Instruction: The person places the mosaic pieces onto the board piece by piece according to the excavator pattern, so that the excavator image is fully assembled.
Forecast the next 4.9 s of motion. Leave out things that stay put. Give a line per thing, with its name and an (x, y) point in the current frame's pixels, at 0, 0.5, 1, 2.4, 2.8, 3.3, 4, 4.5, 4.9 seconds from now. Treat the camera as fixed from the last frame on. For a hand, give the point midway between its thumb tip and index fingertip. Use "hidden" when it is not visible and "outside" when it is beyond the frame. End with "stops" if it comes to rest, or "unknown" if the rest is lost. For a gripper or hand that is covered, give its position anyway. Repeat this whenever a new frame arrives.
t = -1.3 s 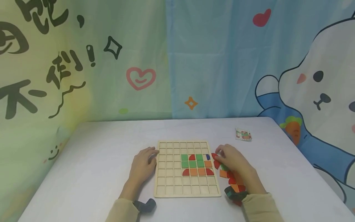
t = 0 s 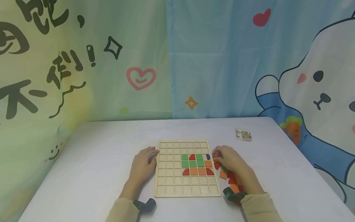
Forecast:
red quarter-circle tile: (216, 157) (217, 156) (219, 154) (213, 161) (215, 161) (218, 159) (214, 162) (211, 166) (211, 173)
right hand: (216, 156) (217, 157) (219, 153) (216, 160) (218, 160) (217, 160) (213, 165) (214, 163) (213, 168)

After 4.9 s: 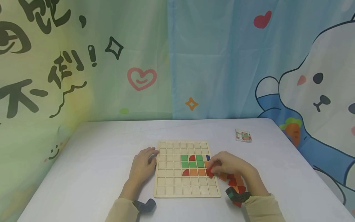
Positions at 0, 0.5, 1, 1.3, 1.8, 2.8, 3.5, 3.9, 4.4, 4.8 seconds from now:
red quarter-circle tile: (211, 173) (211, 179) stops
right hand: (213, 169) (215, 175) (215, 175) (215, 175) (215, 174) (216, 173) (224, 164) (231, 162) stops

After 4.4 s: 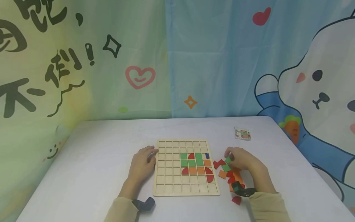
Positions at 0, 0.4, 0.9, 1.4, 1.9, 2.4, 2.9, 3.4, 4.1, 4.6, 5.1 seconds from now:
orange square tile: (222, 175) (222, 175) (222, 175) (222, 174) (219, 169) (218, 171) (220, 173) (214, 167) (203, 178) stops
right hand: (230, 160) (230, 160) (228, 157) (224, 168) (221, 168) (221, 170) (222, 172) (217, 166) (206, 174) (206, 175) (221, 163)

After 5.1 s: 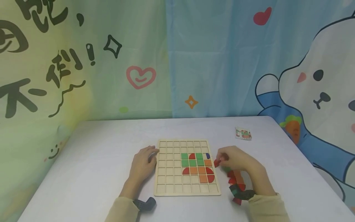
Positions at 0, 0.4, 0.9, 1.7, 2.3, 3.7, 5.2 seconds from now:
orange square tile: (238, 166) (238, 166) (238, 167) (238, 163) (237, 163) (236, 155) (196, 176)
right hand: (222, 163) (236, 161) (238, 162) (239, 161) (238, 159) (237, 154) (200, 172)

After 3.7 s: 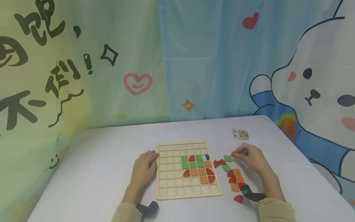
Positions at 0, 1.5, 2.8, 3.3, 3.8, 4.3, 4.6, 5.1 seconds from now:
orange square tile: (235, 154) (197, 177) (195, 180) stops
right hand: (236, 154) (200, 173) (201, 173) (222, 162) (218, 163) (219, 166) stops

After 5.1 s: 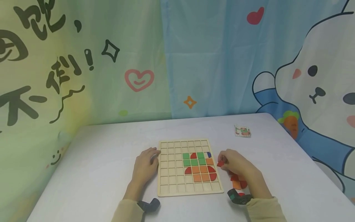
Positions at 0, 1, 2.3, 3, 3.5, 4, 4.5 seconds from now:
red quarter-circle tile: (221, 163) (216, 160) (189, 173) (187, 179) stops
right hand: (222, 165) (216, 162) (193, 173) (190, 176) (192, 175) stops

